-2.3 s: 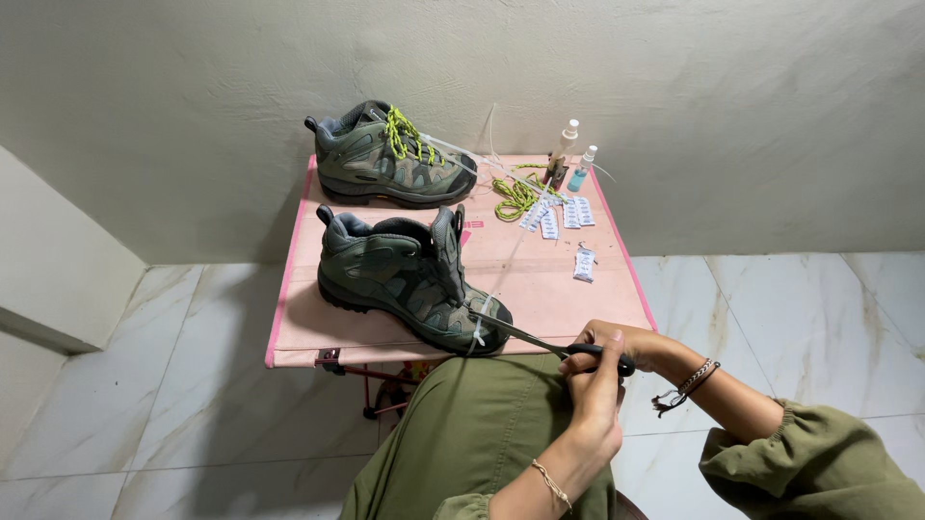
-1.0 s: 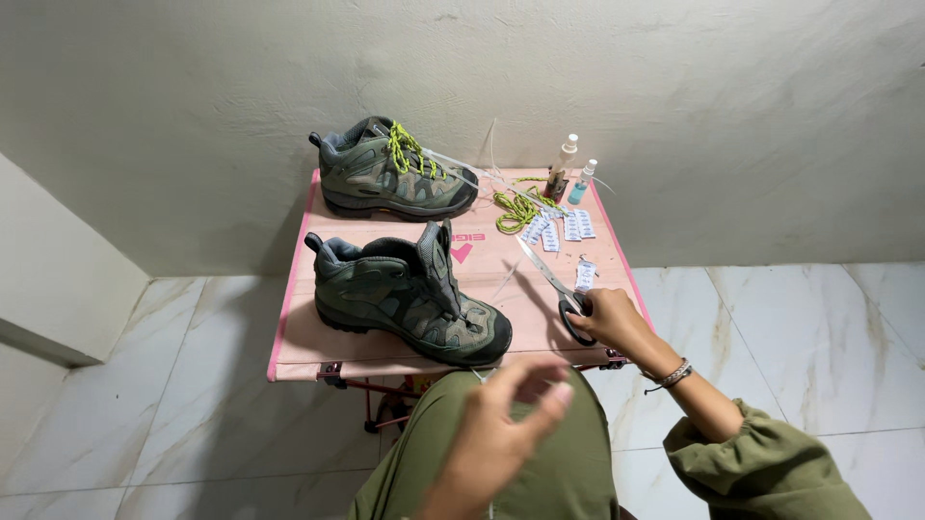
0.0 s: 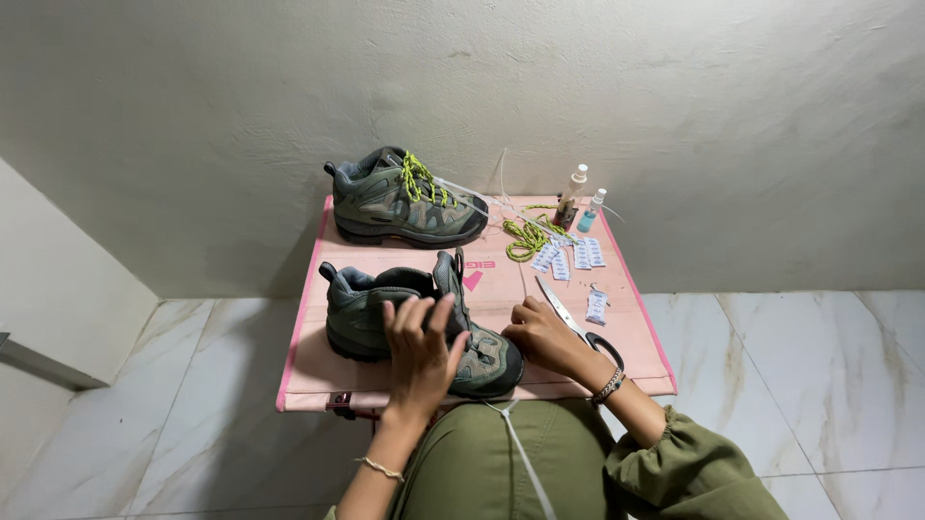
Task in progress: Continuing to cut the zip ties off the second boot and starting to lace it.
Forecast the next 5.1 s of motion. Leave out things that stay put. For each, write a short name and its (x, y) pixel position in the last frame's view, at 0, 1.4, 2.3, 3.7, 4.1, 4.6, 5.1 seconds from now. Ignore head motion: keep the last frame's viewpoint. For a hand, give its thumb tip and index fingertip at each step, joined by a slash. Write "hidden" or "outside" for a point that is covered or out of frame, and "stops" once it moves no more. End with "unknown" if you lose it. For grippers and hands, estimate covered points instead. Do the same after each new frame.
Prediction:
grey-green hiking boot: (416, 332) (388, 316) (410, 327) (412, 319) (413, 322) (436, 305) (435, 307)
clear zip tie chain: hidden (525, 218) (463, 144) (460, 223) stops
left hand: (467, 332)/(450, 294) (464, 357)/(444, 300) (464, 379)/(474, 318) (451, 353)/(420, 349) (456, 339)/(387, 347) (476, 334)/(409, 329) (480, 329)/(412, 321)
right hand: (512, 337)/(512, 343) (538, 244)/(537, 240) (520, 165)/(518, 163) (474, 333)/(468, 296) (474, 363)/(473, 298) (491, 361)/(503, 301) (486, 363)/(506, 302)

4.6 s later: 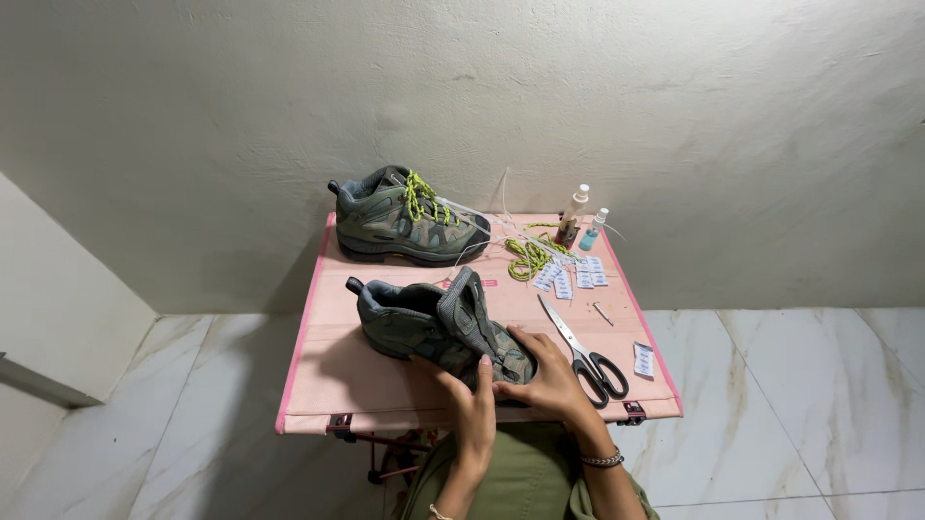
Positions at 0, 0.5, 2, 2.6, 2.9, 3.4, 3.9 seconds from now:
grey-green hiking boot: (441, 329) (440, 332) (477, 338) (496, 336) (500, 339) (497, 326) (486, 325)
left hand: (481, 360)/(414, 354) (486, 356)/(418, 347) (465, 339)/(416, 323) (477, 313)/(465, 284) (490, 308)/(487, 271) (484, 314)/(470, 288) (466, 305)/(448, 303)
right hand: (496, 387)/(508, 326) (491, 389)/(511, 326) (507, 352)/(518, 307) (494, 339)/(511, 292) (524, 312)/(523, 281) (509, 304)/(515, 254) (490, 310)/(512, 255)

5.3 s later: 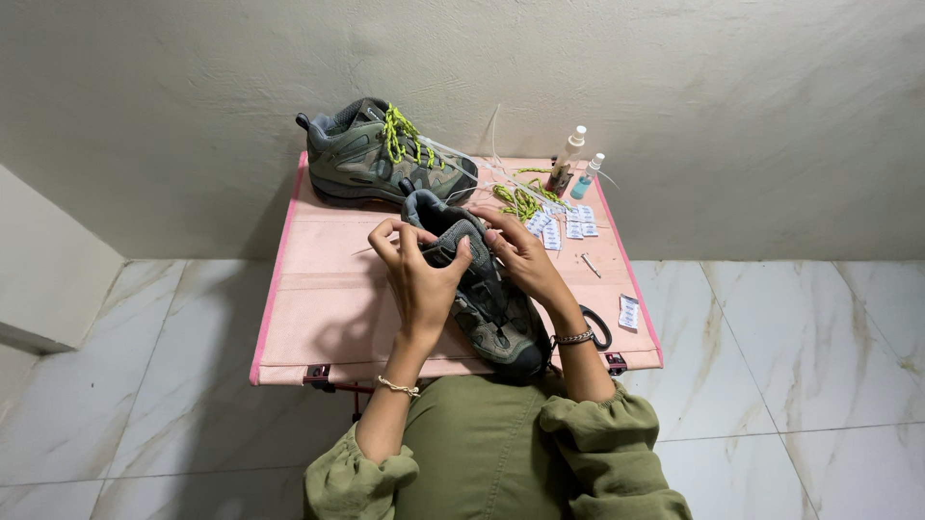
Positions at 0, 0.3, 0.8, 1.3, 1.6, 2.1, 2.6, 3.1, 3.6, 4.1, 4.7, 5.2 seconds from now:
grey-green hiking boot: (471, 283) (467, 284) (481, 281) (467, 267) (457, 262) (455, 264) (463, 262) (460, 264) (465, 266) (469, 264) (474, 275) (471, 274)
black-handled scissors: (594, 322) (594, 322) (594, 322) (594, 322) (594, 322) (594, 322) (566, 274) (587, 278) (623, 282) (599, 276) (595, 283) (595, 283)
small white silica gel packet: (629, 313) (629, 313) (629, 313) (629, 313) (629, 313) (629, 313) (629, 313) (635, 308) (591, 378) hidden hidden hidden
left hand: (465, 242)/(428, 246) (450, 244)/(415, 242) (486, 245)/(428, 228) (470, 240)/(434, 213) (458, 239)/(411, 213) (458, 239)/(414, 206) (460, 232)/(403, 208) (470, 238)/(401, 209) (472, 240)/(402, 214) (472, 236)/(407, 211) (480, 245)/(422, 218) (486, 245)/(420, 217)
right hand: (483, 230)/(471, 204) (461, 247)/(458, 209) (489, 262)/(490, 202) (472, 253)/(482, 200) (465, 247)/(468, 203) (461, 256)/(465, 214) (548, 293)/(571, 271) (579, 293)/(588, 283) (609, 300)/(621, 287) (587, 284)/(600, 270) (486, 255)/(478, 218) (490, 258)/(488, 225)

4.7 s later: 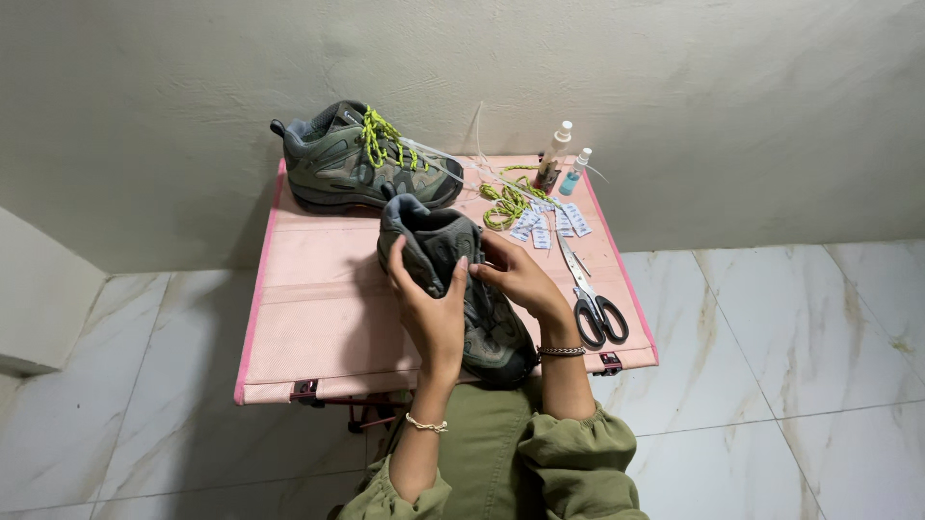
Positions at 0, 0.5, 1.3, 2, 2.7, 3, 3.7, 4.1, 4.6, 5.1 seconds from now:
grey-green hiking boot: (457, 289) (454, 286) (440, 282) stops
neon green shoelace: (509, 202) (509, 202) (509, 202) (509, 202) (507, 204) (511, 208) (515, 262) (415, 266) (454, 239) (474, 273)
left hand: (461, 258)/(399, 234) (469, 257)/(398, 231) (437, 259)/(384, 229) (396, 264)/(375, 243) (429, 286)/(423, 292) (419, 288)/(416, 286) (498, 295)/(510, 290) (388, 254)/(411, 255) (373, 278)/(404, 276) (479, 349)/(481, 403)
right hand: (470, 266)/(461, 227) (474, 268)/(471, 234) (455, 253)/(468, 214) (440, 245)/(434, 211) (503, 237)/(510, 229) (523, 202)/(522, 200) (548, 243)/(534, 234) (472, 320)/(442, 270) (566, 207)/(552, 209) (455, 332)/(424, 332)

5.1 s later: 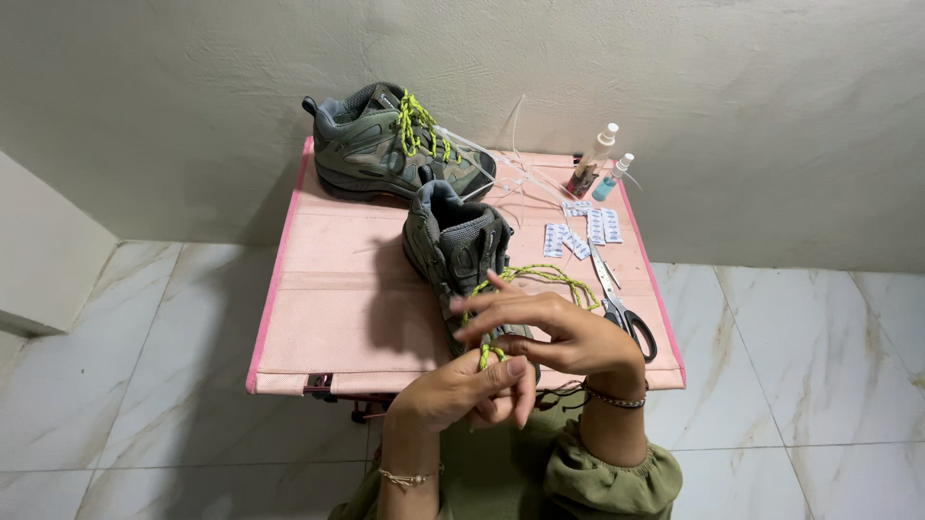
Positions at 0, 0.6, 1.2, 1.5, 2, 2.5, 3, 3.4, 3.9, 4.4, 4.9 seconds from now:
neon green shoelace: (528, 282) (506, 304) (487, 258) (462, 267) (473, 285) (496, 276) (495, 290) (563, 303) (543, 303) stops
left hand: (523, 363)/(519, 419) (490, 306)/(503, 337) (336, 305)/(362, 299) (416, 289)/(434, 298) (457, 283)/(474, 289) (453, 290)/(470, 288) (456, 294)/(473, 288) (502, 335)/(494, 337) (513, 354)/(495, 336) stops
right hand: (500, 343)/(466, 339) (521, 311)/(519, 312) (588, 239)/(586, 204) (517, 325)/(509, 331) (490, 315)/(478, 319) (521, 336)/(507, 331) (495, 321)/(479, 314) (651, 251)/(641, 217) (525, 327)/(528, 328) (522, 330)/(520, 326) (522, 329)/(517, 329)

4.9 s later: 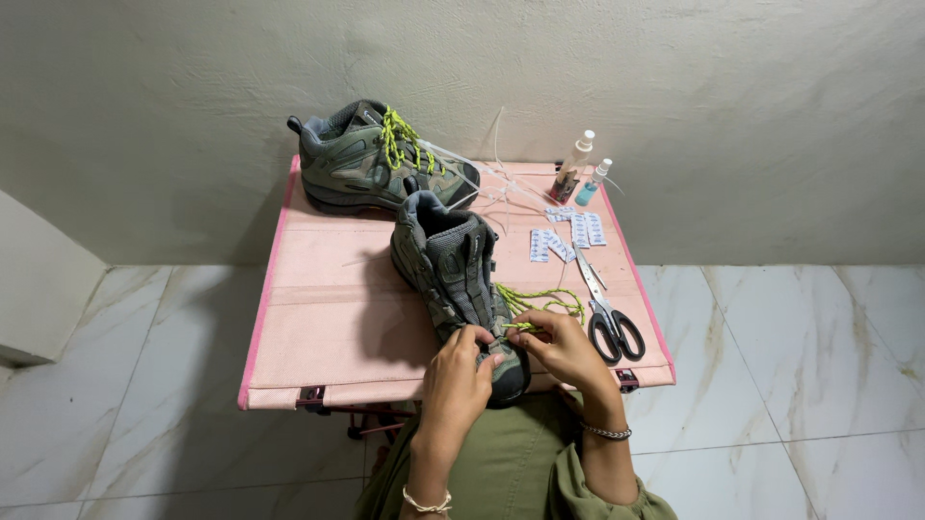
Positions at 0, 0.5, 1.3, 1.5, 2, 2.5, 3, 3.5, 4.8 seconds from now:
left hand: (498, 357)/(488, 344) (500, 357)/(490, 344) (502, 358)/(490, 344) (501, 358)/(490, 343) (494, 355)/(486, 346) (479, 351)/(484, 349) (489, 349)/(484, 344) (474, 352)/(485, 354) (383, 373)/(381, 397)
right hand: (512, 335)/(507, 335) (514, 335)/(503, 328) (511, 336)/(514, 330) (505, 335)/(507, 329) (508, 339)/(502, 333) (499, 350)/(493, 336) stops

